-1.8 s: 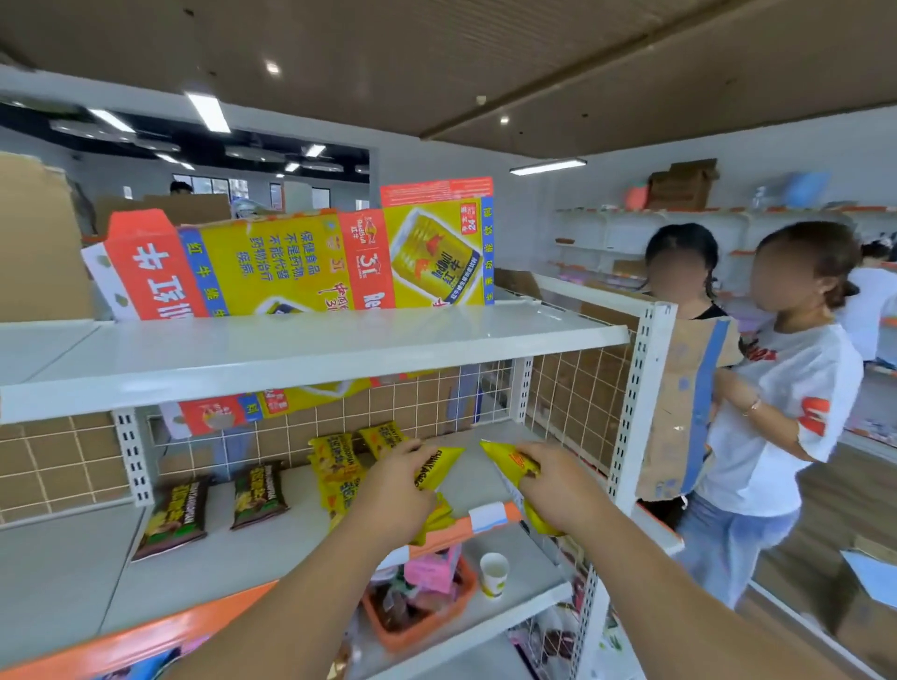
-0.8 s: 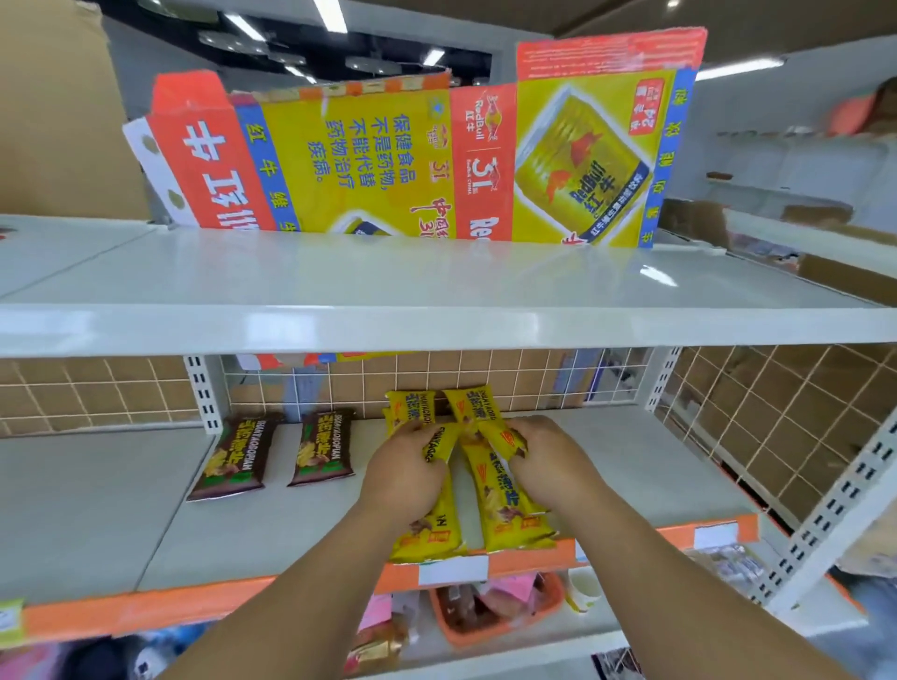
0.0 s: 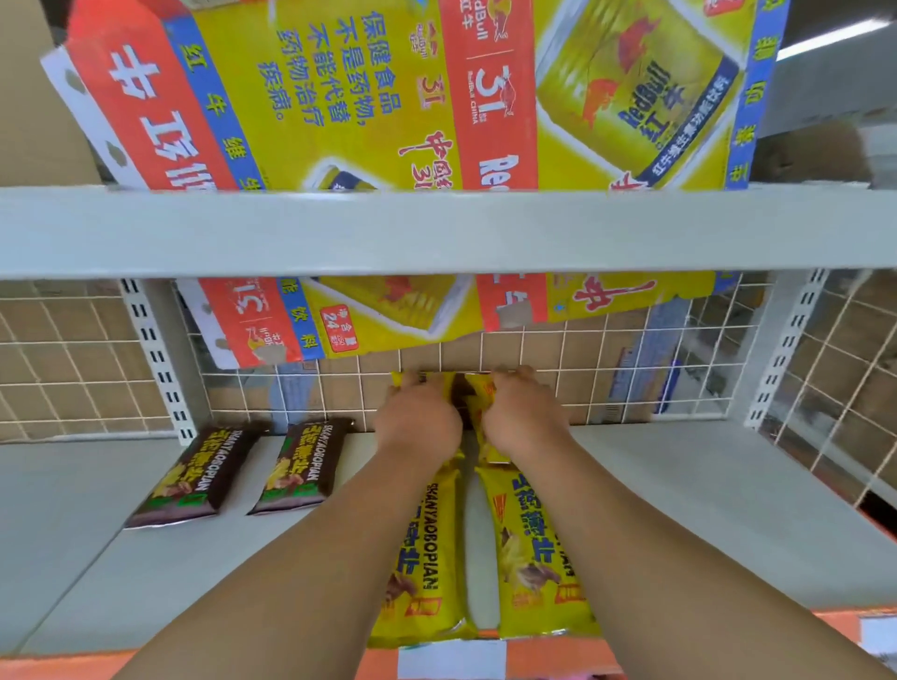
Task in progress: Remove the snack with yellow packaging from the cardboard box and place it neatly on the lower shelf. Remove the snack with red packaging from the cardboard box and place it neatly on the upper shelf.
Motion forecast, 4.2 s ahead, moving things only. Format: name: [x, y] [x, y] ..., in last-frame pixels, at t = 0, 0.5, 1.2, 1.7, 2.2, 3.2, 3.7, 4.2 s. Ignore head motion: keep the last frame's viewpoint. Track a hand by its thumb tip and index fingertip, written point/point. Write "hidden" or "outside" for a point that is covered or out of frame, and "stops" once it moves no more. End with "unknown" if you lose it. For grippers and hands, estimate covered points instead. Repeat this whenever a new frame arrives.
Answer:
yellow snack bag: [432, 393] [425, 401] [430, 413] [439, 420] [439, 420] hidden hidden hidden
yellow snack bag: [489, 411] [489, 404] [494, 404] [512, 422] [512, 422] hidden hidden hidden
left hand: [441, 408]/[440, 388] [452, 416]/[434, 378] [446, 413]/[425, 377] [281, 503]/[245, 449] unknown
right hand: [493, 411]/[494, 381] [469, 417]/[482, 377] [456, 421]/[479, 395] [299, 496]/[336, 442] unknown

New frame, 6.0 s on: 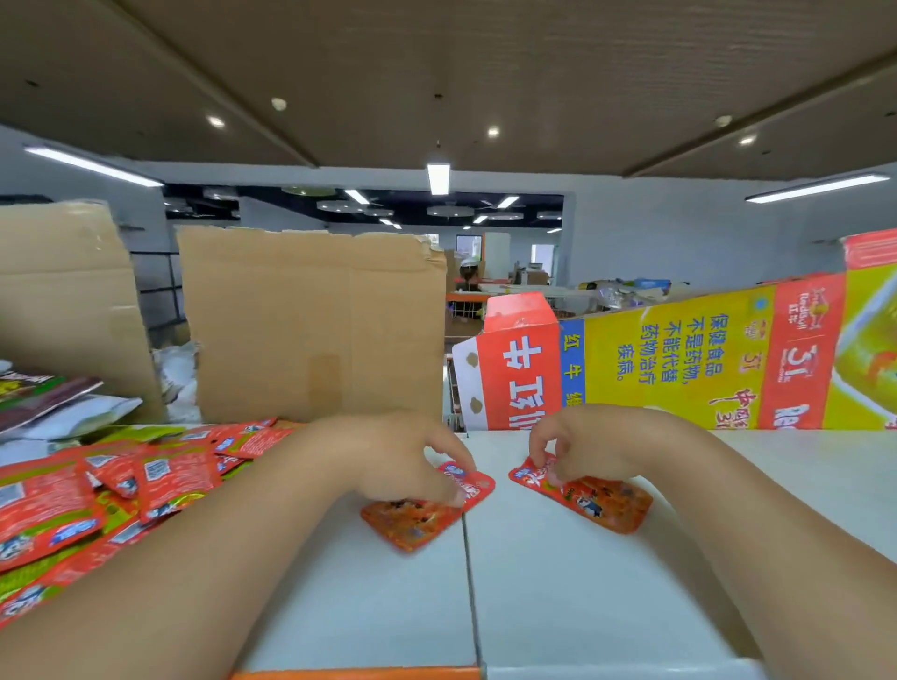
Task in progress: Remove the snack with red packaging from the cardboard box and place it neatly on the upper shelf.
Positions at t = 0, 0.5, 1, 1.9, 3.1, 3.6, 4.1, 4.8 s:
red snack packet: [426, 508] [455, 496] [484, 485] outside [832, 457] [809, 459] [803, 457] [828, 451]
red snack packet: [584, 495] [580, 498] [591, 491] outside outside [868, 456] [866, 455] [881, 453]
right hand: [548, 479]/[544, 467] [544, 494]/[517, 465] [562, 495]/[545, 458] outside [883, 462]/[831, 438] [849, 453]/[801, 424] [845, 451]/[796, 423] [857, 438]/[808, 411]

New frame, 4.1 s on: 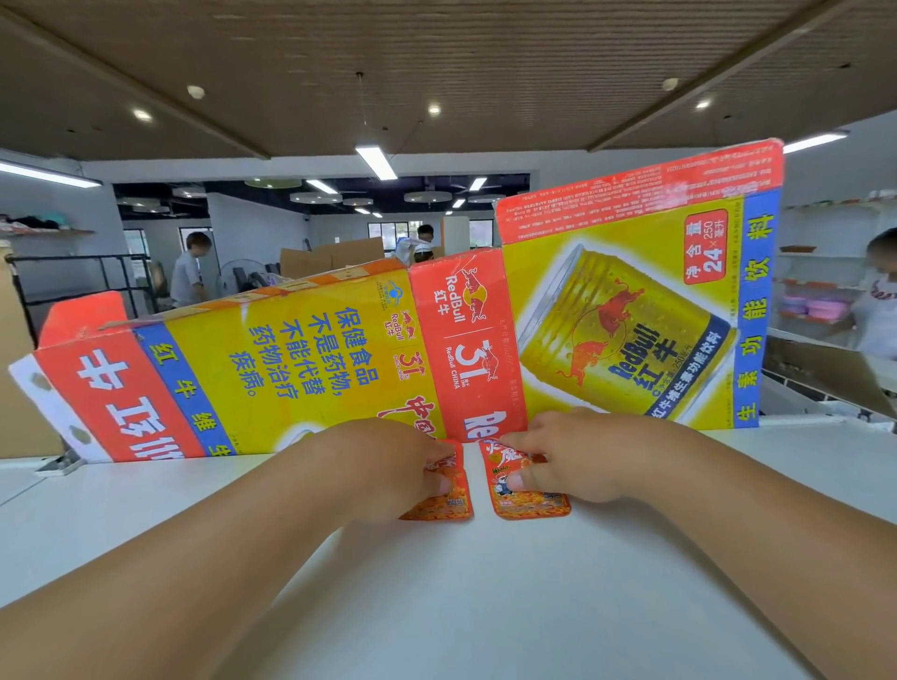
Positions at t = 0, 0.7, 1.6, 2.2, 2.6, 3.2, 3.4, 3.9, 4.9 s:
left hand: [454, 473]/[464, 438] [461, 449]/[481, 420] [271, 440]/[301, 409] outside outside outside outside outside outside
right hand: [501, 476]/[493, 435] [504, 461]/[495, 421] [403, 475]/[394, 415] outside outside outside outside outside outside

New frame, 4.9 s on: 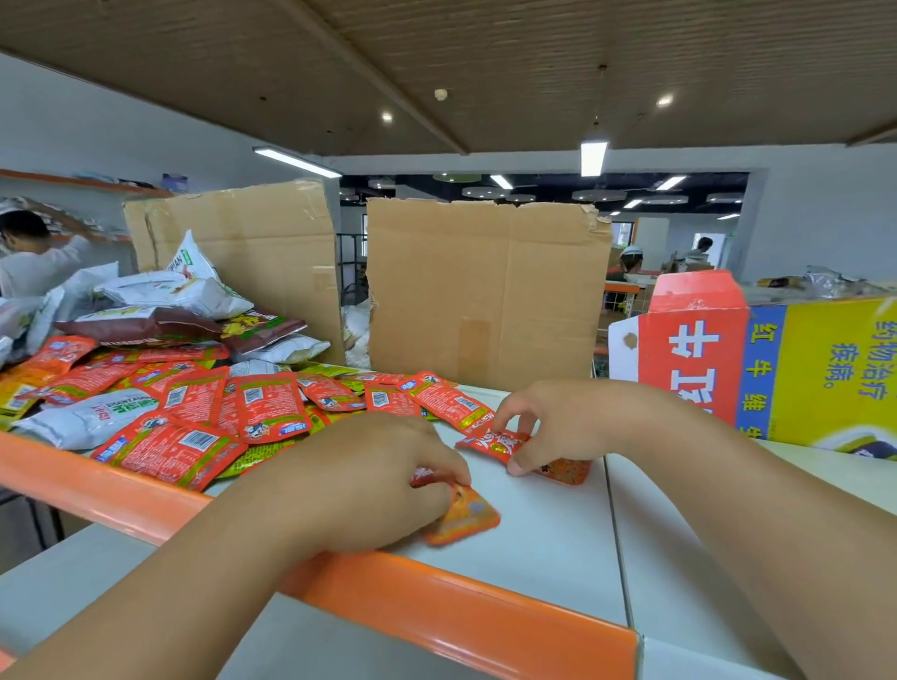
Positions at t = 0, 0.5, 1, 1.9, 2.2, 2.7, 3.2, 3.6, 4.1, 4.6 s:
red snack packet: [451, 508] [442, 470] [453, 396] outside outside outside outside outside outside outside
red snack packet: [524, 453] [531, 454] [543, 376] outside outside outside outside outside outside outside
left hand: [459, 483]/[473, 477] [457, 484]/[458, 416] [461, 432]/[446, 414] outside outside outside outside outside outside outside
right hand: [503, 469]/[490, 429] [509, 467]/[494, 427] [526, 389]/[525, 357] outside outside outside outside outside outside outside

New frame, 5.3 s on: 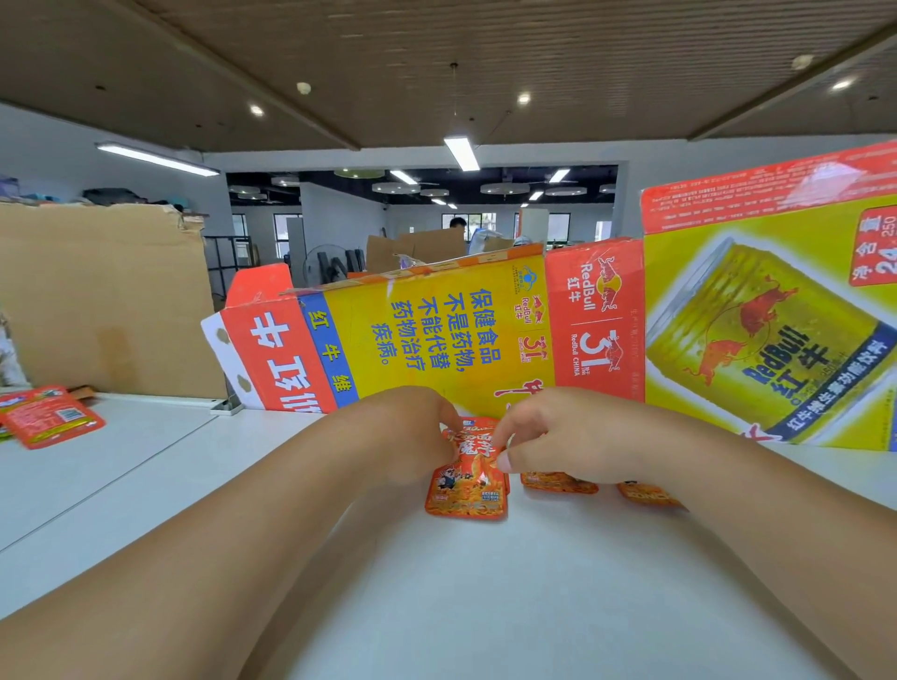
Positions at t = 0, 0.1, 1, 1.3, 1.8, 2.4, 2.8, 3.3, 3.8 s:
left hand: [458, 439]/[469, 417] [458, 435]/[472, 417] [461, 432]/[474, 414] [460, 435]/[471, 417] [449, 409]/[460, 395] [381, 399]/[402, 368] outside outside outside
right hand: [488, 454]/[486, 448] [486, 454]/[479, 442] [490, 456]/[479, 435] [491, 460]/[482, 442] [527, 431]/[516, 408] [429, 418]/[421, 386] [13, 455]/[57, 422] outside outside

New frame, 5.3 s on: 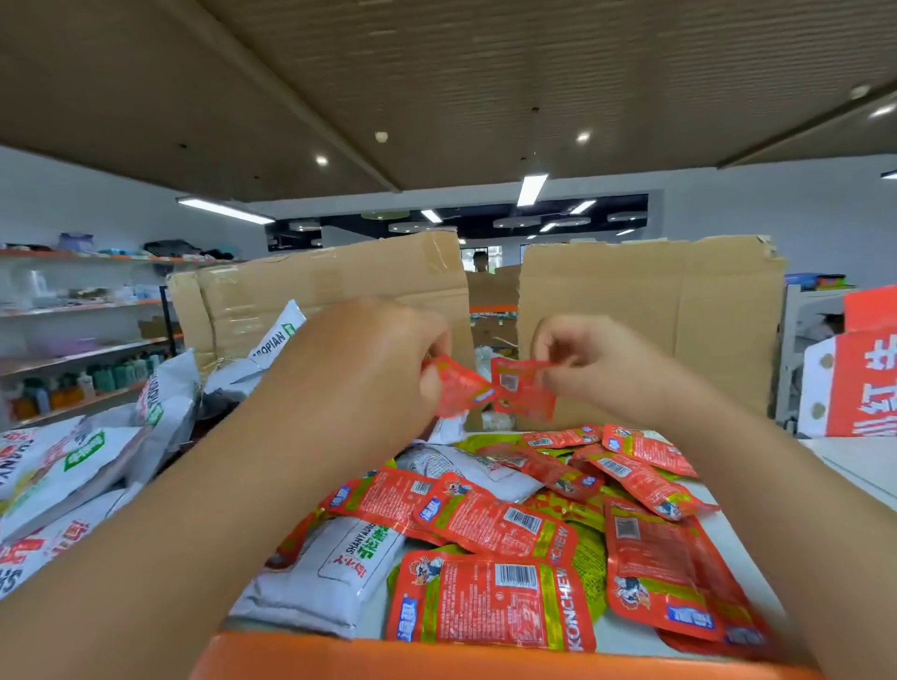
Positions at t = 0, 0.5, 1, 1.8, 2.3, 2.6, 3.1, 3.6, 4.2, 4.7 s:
red snack packet: [455, 388] [452, 457] [448, 523] [599, 407] outside hidden outside outside outside outside
red snack packet: [521, 388] [543, 480] [522, 463] [692, 387] outside hidden hidden outside outside outside
right hand: [537, 379]/[538, 372] [509, 477]/[507, 461] [526, 502]/[510, 443] [691, 419]/[690, 387] outside unknown

